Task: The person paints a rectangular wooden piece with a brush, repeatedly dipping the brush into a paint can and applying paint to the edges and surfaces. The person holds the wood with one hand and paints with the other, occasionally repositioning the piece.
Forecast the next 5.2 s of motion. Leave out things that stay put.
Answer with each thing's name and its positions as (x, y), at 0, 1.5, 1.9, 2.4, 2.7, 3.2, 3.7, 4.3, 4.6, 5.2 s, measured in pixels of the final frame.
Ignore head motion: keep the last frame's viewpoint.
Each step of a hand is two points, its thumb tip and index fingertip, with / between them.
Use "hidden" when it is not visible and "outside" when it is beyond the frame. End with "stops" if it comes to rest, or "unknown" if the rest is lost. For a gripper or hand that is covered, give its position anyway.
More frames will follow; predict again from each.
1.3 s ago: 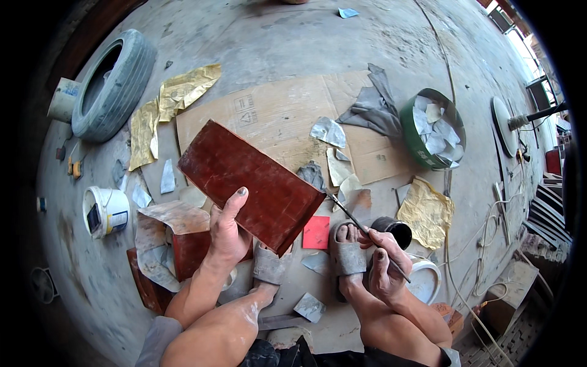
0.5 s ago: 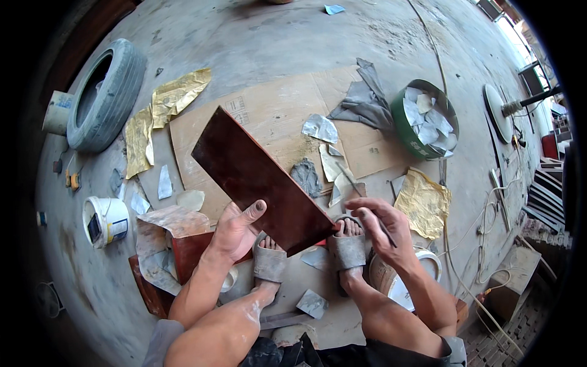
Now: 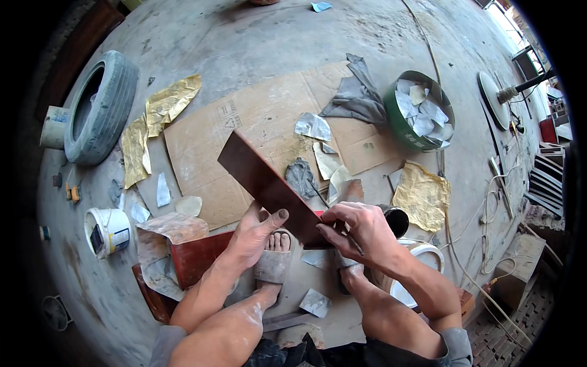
red-brown wooden board: (273, 191) (229, 188) (233, 190) (233, 191) (234, 190) (231, 189) (231, 185) (239, 193) (244, 193) (252, 194)
thin paintbrush: (338, 220) (360, 235) (359, 235) (353, 237) (352, 238) (340, 249) (331, 264) (327, 265) (332, 248) (345, 239)
left hand: (282, 212)/(284, 198) (220, 195)/(235, 181) (223, 195)/(237, 181) (223, 194)/(237, 181) (223, 194)/(240, 181) (223, 191)/(238, 176) (221, 190)/(236, 177) (227, 189)/(246, 179) (228, 188)/(250, 179) (233, 189)/(257, 181)
right hand: (324, 230)/(328, 223) (377, 242)/(360, 228) (371, 248)/(357, 229) (364, 249)/(350, 231) (364, 250)/(349, 233) (355, 259)/(339, 247) (345, 273)/(330, 265) (344, 275)/(327, 264) (349, 261)/(334, 248) (357, 252)/(344, 232)

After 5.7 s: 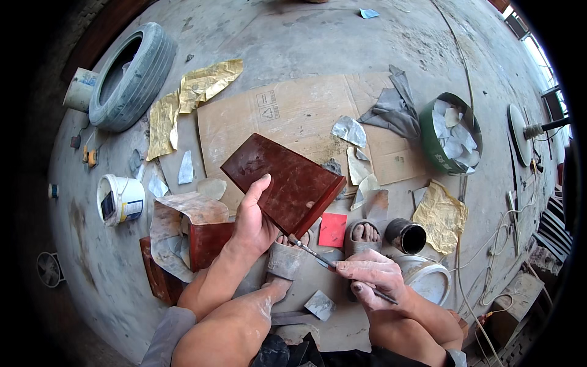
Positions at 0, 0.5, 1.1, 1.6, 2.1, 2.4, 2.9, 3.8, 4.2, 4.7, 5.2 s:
thin paintbrush: (342, 271) (359, 257) (420, 251) (425, 243) (446, 235) (392, 205) (394, 216) (364, 218) (360, 220) (347, 230) (347, 229)
left hand: (266, 176)/(288, 171) (266, 174)/(288, 172) (261, 191)/(263, 179) (259, 182)/(276, 178) (261, 180)/(278, 179) (262, 182)/(278, 181) (265, 181)/(280, 181) (270, 183)/(284, 182) (270, 183)/(285, 182) (269, 182)/(286, 181) (274, 179)/(286, 179)
right hand: (354, 282)/(341, 270) (376, 277)/(365, 264) (412, 245)/(412, 240) (423, 235)/(418, 243) (454, 241)/(446, 234) (397, 245)/(392, 227) (397, 241)/(401, 225) (374, 240)/(374, 222) (371, 243)/(371, 225) (364, 251)/(357, 235) (363, 249)/(358, 232)

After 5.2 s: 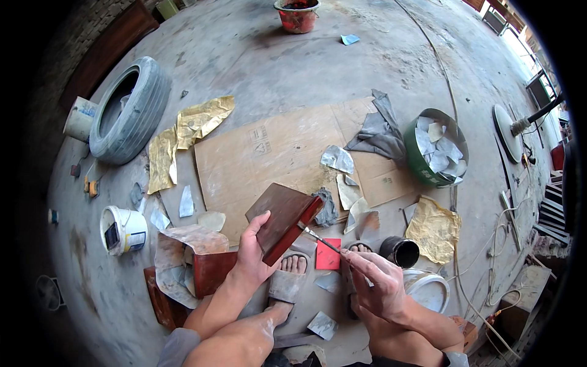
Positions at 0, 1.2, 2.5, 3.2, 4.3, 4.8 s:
red-brown wooden board: (282, 220) (282, 220) (281, 216) (280, 215) (280, 217) (231, 192)
thin paintbrush: (338, 250) (345, 237) (320, 264) (311, 272) (325, 275) (373, 230)
left hand: (269, 210)/(281, 210) (268, 211)/(280, 211) (268, 208)/(279, 207) (267, 207)/(279, 210) (268, 223)/(278, 212) (224, 196)/(229, 191)
right hand: (355, 268)/(347, 253) (363, 258)/(357, 242) (345, 281)/(333, 265) (342, 289)/(326, 274) (349, 285)/(337, 271) (381, 253)/(378, 239)

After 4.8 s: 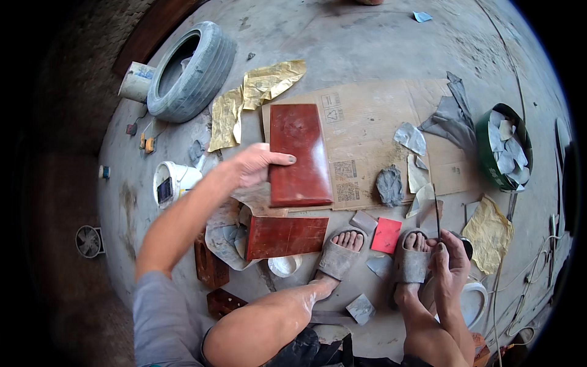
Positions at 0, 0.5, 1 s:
red-brown wooden board: (299, 155) (260, 177) (260, 180)
left hand: (291, 158)/(297, 154) (253, 172)/(257, 170) (253, 175)/(252, 175)

